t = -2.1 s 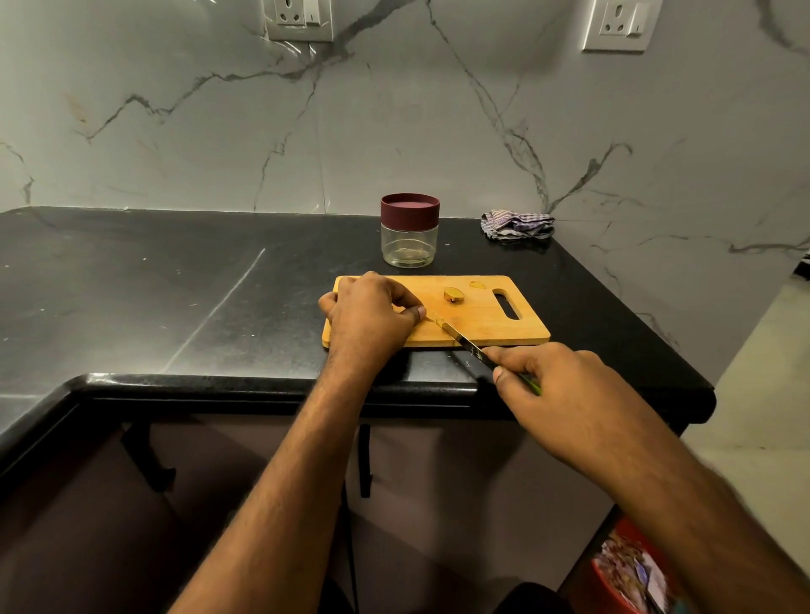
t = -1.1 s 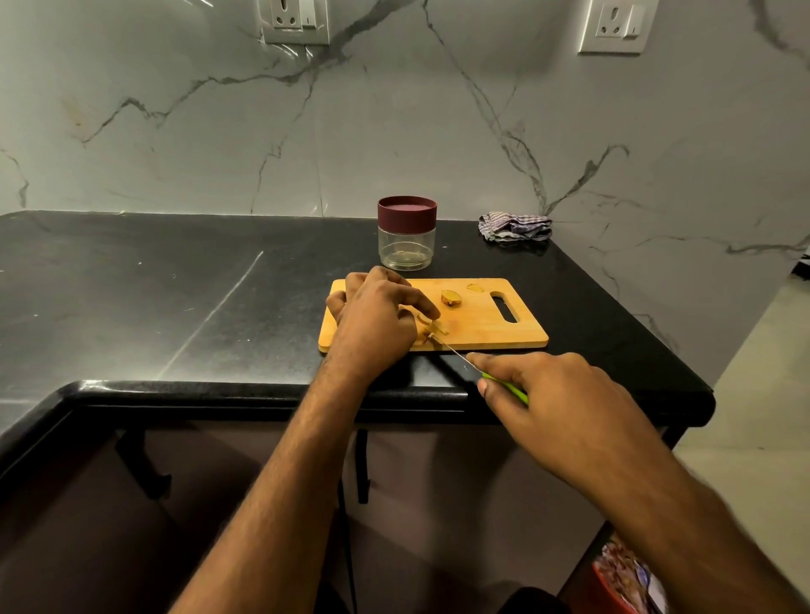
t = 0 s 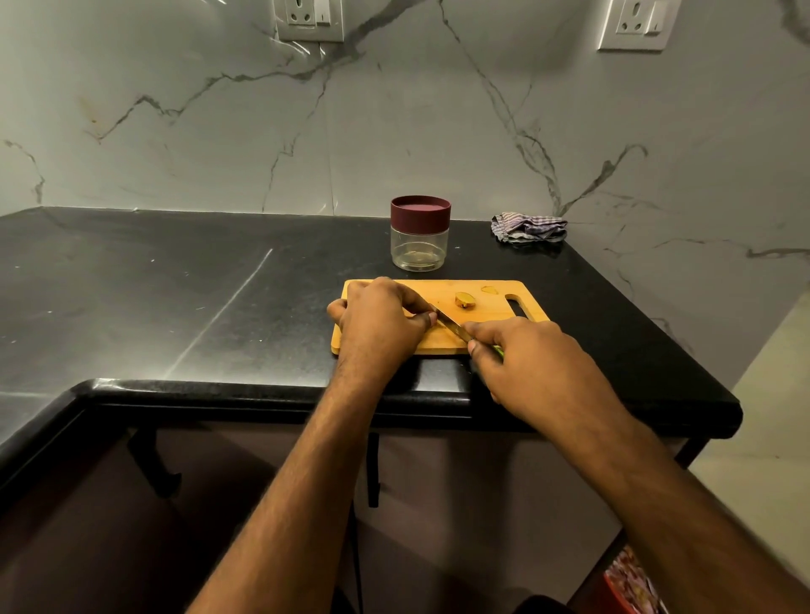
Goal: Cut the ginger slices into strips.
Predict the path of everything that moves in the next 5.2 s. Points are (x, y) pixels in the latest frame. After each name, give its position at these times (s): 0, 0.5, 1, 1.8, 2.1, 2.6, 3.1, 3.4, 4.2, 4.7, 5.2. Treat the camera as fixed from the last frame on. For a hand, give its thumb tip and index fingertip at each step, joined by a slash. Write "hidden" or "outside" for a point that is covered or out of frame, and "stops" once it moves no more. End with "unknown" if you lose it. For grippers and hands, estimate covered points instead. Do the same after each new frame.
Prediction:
green-handled knife: (471, 339) (480, 356) (492, 374) (498, 361) (494, 353) (470, 343) (465, 342) (481, 357) (501, 369) (497, 370) (471, 344)
right hand: (467, 338)/(456, 317) (484, 356)/(470, 333) (493, 376)/(479, 338) (501, 360)/(488, 335) (496, 357)/(484, 327) (471, 342)/(461, 326) (466, 341)/(455, 323) (486, 359)/(473, 334) (501, 371)/(492, 336) (495, 369)/(488, 343) (471, 342)/(463, 349)

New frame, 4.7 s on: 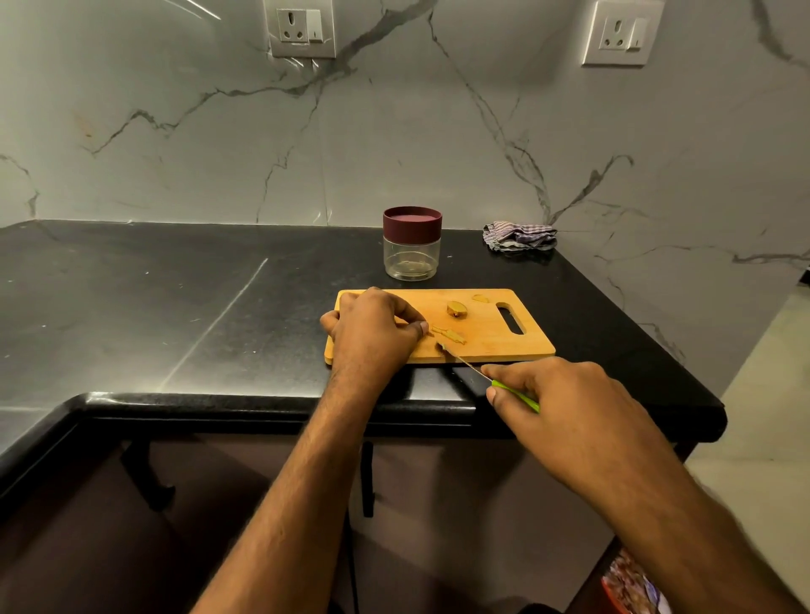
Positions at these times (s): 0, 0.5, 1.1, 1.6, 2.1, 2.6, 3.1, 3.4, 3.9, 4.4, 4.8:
green-handled knife: (487, 379) (462, 353) (458, 351) (480, 372) (493, 380) (495, 358) (490, 364) (494, 363) (471, 355) (421, 349) (435, 325)
ginger slice: (437, 333) hidden hidden (437, 334) (437, 332) (435, 332) (435, 335) (434, 336) (431, 331) (388, 324) (384, 327)
left hand: (427, 320)/(422, 318) (428, 317)/(420, 316) (427, 318)/(421, 315) (426, 319)/(421, 316) (418, 316)/(422, 314) (421, 306)/(424, 301) (406, 318)/(454, 319) (394, 315)/(436, 309) (355, 286)/(362, 269) (350, 305)/(353, 282) (379, 301)/(374, 280)
right hand: (485, 378)/(478, 352) (462, 351)/(455, 358) (454, 348)/(446, 340) (482, 375)/(474, 348) (492, 385)/(486, 347) (496, 361)/(492, 338) (489, 371)/(483, 335) (491, 368)/(489, 335) (474, 357)/(473, 368) (416, 345)/(418, 355) (435, 335)/(430, 306)

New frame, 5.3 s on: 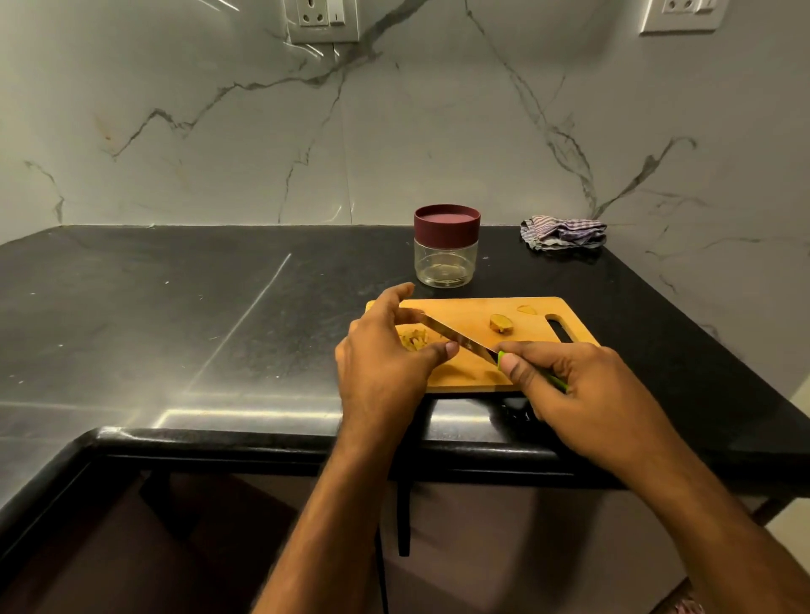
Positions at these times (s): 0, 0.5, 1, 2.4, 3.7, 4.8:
green-handled knife: (494, 356) (497, 359) (503, 352) (565, 337) (558, 340) (538, 385)
ginger slice: (501, 323) (501, 323) (501, 323) (501, 323) (487, 312) (467, 360)
left hand: (460, 342)/(408, 278) (448, 337)/(369, 271) (419, 315)/(405, 287) (527, 352)/(491, 306) (503, 319)/(484, 285) (482, 348)/(474, 330)
right hand: (504, 360)/(490, 341) (514, 362)/(497, 345) (516, 356)/(503, 337) (583, 333)/(564, 328) (573, 335)/(562, 320) (550, 381)/(533, 338)

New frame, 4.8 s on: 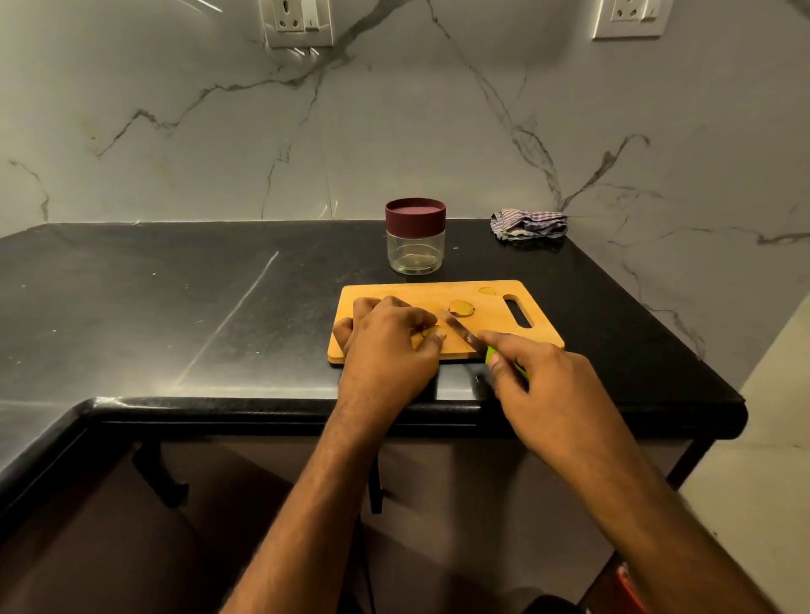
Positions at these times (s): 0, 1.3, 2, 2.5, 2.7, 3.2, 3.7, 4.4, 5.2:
green-handled knife: (485, 351) (477, 353) (464, 343) (467, 345) (464, 346) (464, 346) (474, 360) (483, 359) (470, 353)
left hand: (441, 323)/(435, 308) (434, 319)/(435, 310) (434, 319)/(435, 311) (434, 319)/(433, 313) (433, 320)/(434, 312) (433, 321)/(433, 312) (433, 318)/(433, 312) (432, 321)/(455, 311) (431, 321)/(432, 315)
right hand: (493, 346)/(481, 310) (481, 356)/(469, 320) (467, 339)/(454, 308) (470, 337)/(458, 308) (469, 342)/(456, 310) (465, 341)/(455, 306) (482, 366)/(468, 322) (487, 367)/(471, 329) (475, 354)/(461, 320)

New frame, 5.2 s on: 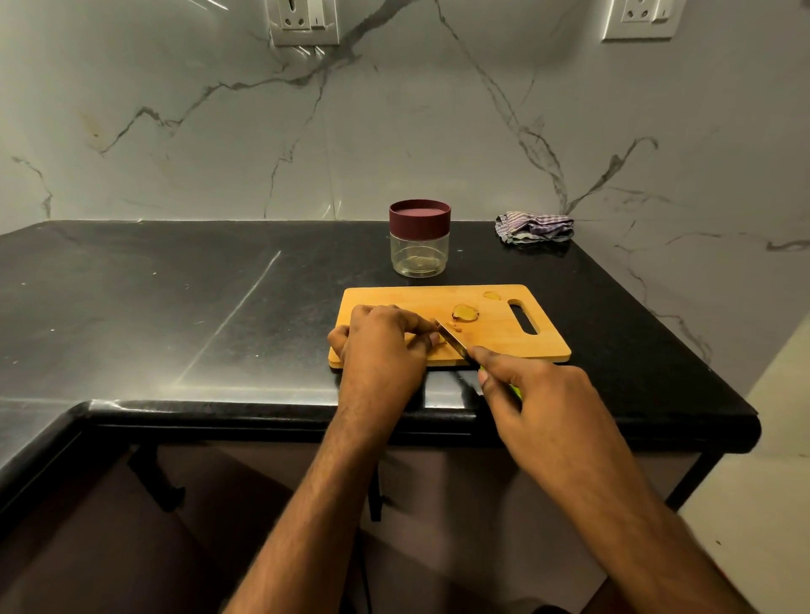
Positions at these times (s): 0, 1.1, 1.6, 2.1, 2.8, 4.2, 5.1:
green-handled knife: (473, 360) (491, 376) (487, 369) (471, 357) (491, 378) (464, 352) (475, 365)
right hand: (479, 361)/(465, 326) (498, 389)/(484, 351) (493, 377)/(482, 342) (477, 361)/(463, 331) (496, 389)/(480, 354) (464, 349)/(452, 326) (482, 370)/(468, 344)

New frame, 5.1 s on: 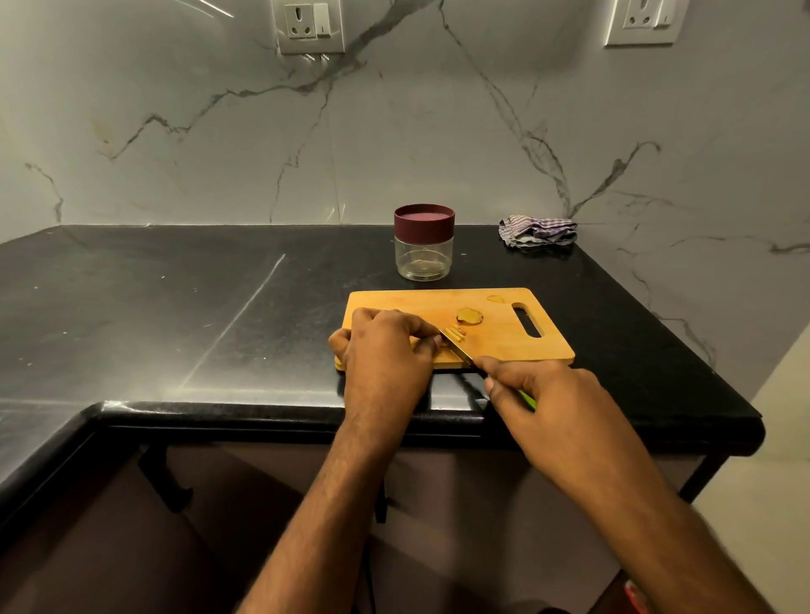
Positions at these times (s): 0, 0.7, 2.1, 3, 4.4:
green-handled knife: (478, 367) (483, 368) (486, 377) (474, 364) (464, 359)
left hand: (438, 333)/(434, 326) (441, 329)/(455, 318) (438, 332)/(433, 325) stops
right hand: (485, 372)/(472, 346) (487, 377)/(478, 346) (491, 385)/(479, 353) (476, 364)/(467, 335) (467, 360)/(455, 336)

